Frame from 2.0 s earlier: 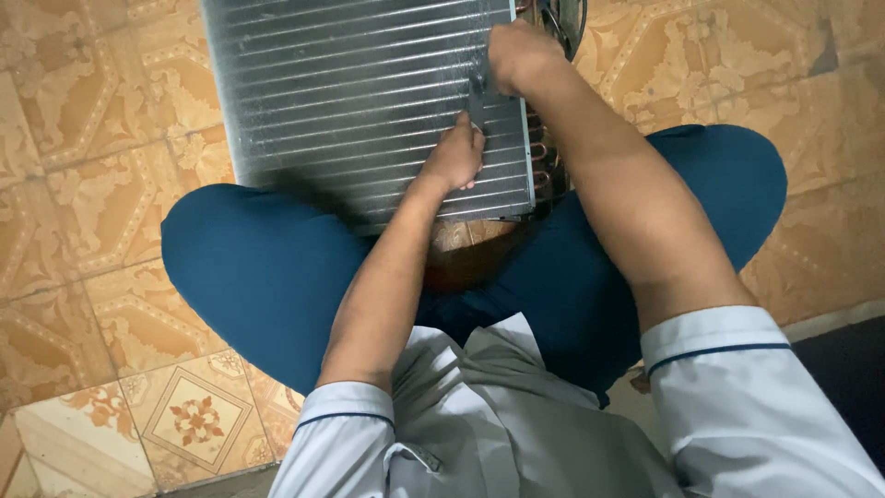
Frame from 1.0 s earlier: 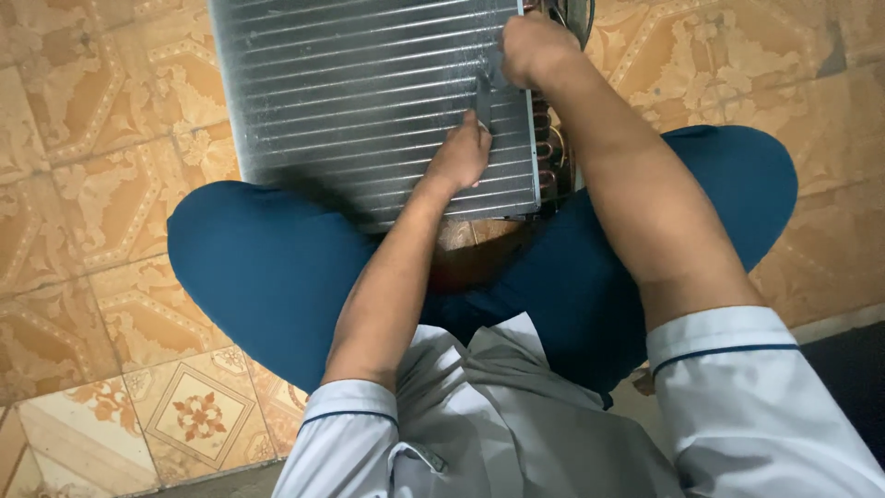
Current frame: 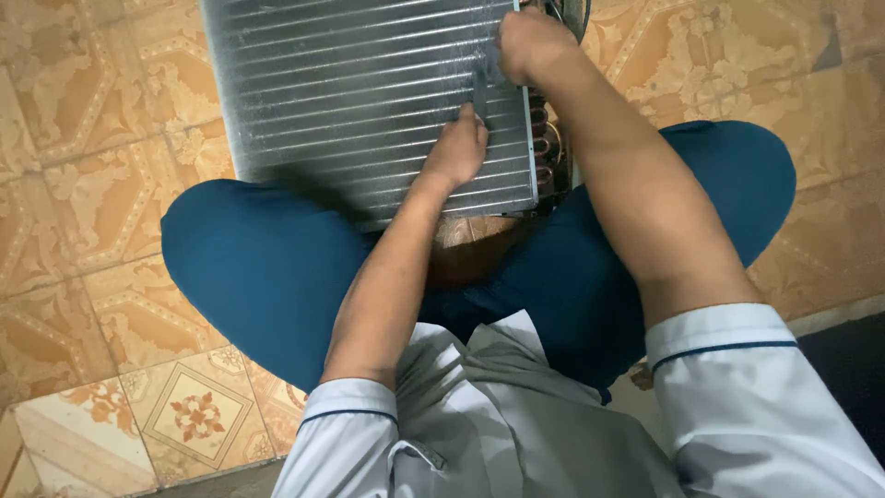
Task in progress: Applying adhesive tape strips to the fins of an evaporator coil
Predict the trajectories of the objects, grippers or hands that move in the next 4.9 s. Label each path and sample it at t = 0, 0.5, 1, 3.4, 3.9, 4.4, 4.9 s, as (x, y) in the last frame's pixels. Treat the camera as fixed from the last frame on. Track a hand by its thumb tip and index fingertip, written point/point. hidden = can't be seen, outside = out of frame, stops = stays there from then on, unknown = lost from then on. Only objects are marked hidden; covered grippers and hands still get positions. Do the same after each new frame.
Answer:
narrow bent metal strip: (480, 100) (479, 99) (478, 98) (448, 120) stops
wide gray metal scraper: (494, 61) (495, 60) (493, 61) (498, 65) (508, 65) (507, 62) (514, 69)
right hand: (523, 60)/(514, 54) (524, 59)/(514, 57) (514, 55)/(511, 50) (514, 59)/(516, 51) (527, 59)/(528, 52) (525, 60)/(519, 47) (535, 59)/(548, 52)

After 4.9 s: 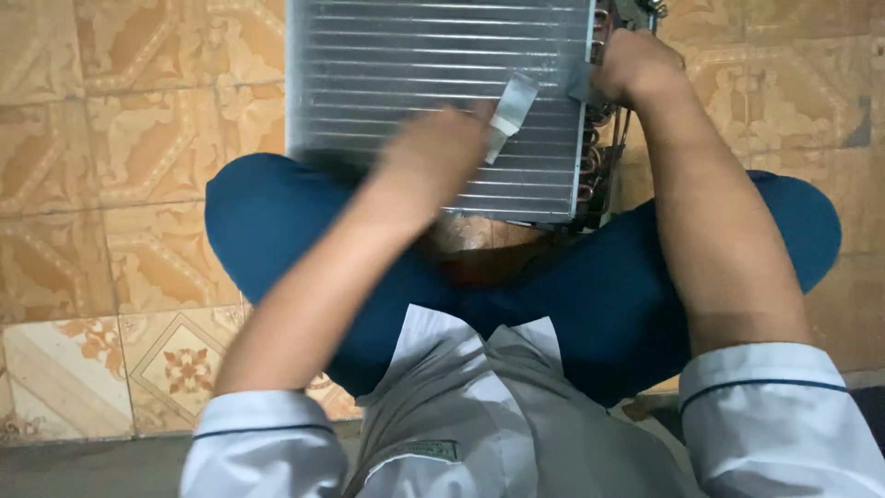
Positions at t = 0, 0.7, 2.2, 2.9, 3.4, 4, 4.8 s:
wide gray metal scraper: (582, 83) (583, 71) (573, 88) (570, 85) (563, 83) (561, 87) (562, 91)
left hand: (481, 129)/(472, 120) (511, 201)/(514, 201) (512, 195)/(515, 187) (499, 165)/(497, 161) (503, 170)/(496, 166) (506, 171)/(497, 168) (512, 174)/(503, 165)
right hand: (606, 77)/(618, 73) (593, 86)/(609, 66) (587, 102)/(589, 82) (580, 113)/(600, 92) (579, 117)/(578, 76) stops

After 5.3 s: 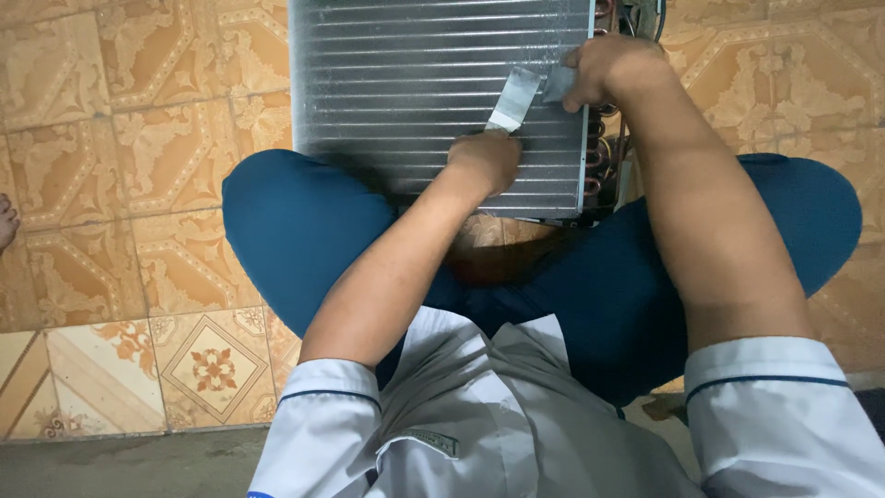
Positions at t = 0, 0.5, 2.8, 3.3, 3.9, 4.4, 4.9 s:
wide gray metal scraper: (559, 83) (568, 66) stops
left hand: (498, 169)/(496, 168) (487, 137)/(475, 135) (514, 53)/(500, 71) (515, 76)/(497, 39) (530, 53)/(516, 46) (511, 58)/(506, 60) (494, 50)/(495, 80)
right hand: (576, 110)/(574, 62) (584, 101)/(595, 67) (620, 72)/(619, 64) unknown

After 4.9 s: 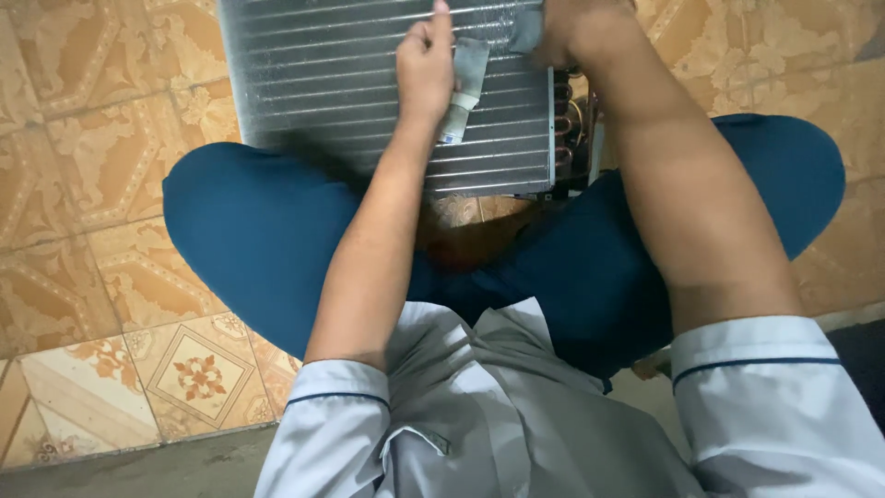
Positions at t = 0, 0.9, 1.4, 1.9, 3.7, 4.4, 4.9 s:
narrow bent metal strip: (465, 90) (477, 74) (487, 62) (489, 59) (496, 65) stops
left hand: (445, 21)/(451, 54) (468, 105)/(464, 86) (484, 86)/(489, 65) (489, 82)/(489, 70) (493, 89)/(494, 81) (496, 92)/(500, 77) (495, 98)/(498, 86)

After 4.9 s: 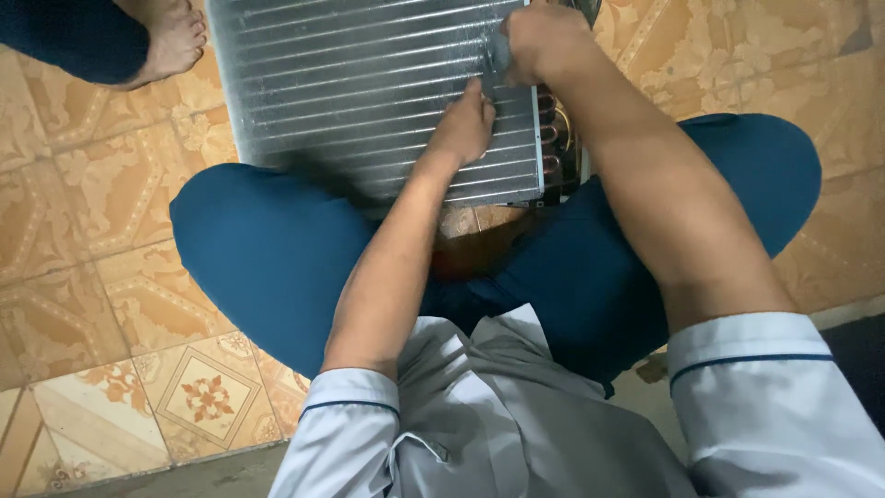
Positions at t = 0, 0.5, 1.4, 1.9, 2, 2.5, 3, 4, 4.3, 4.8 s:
narrow bent metal strip: (487, 80) (488, 79) (486, 83) (483, 80) (486, 79) (486, 78) (487, 80) (485, 76) (485, 82) (462, 73)
wide gray metal scraper: (499, 48) (503, 47) (500, 48) (506, 39) (511, 36) (506, 43) (506, 46) (515, 35) (520, 41) (525, 21)
left hand: (484, 106)/(487, 95) (484, 103)/(487, 85) (483, 106)/(481, 87) (478, 104)/(486, 91) (480, 104)/(484, 86) (483, 105)/(486, 91) (483, 106)/(484, 89) (480, 104)/(486, 93) (475, 108)/(481, 98) (461, 87)/(461, 47)
right hand: (526, 82)/(519, 49) (534, 69)/(537, 50) (532, 53)/(532, 45) (531, 65)/(520, 29) (531, 64)/(519, 29) (527, 61)/(518, 33) (530, 57)/(523, 36) (543, 62)/(544, 47) (549, 59)/(559, 34) (552, 56)/(557, 24)

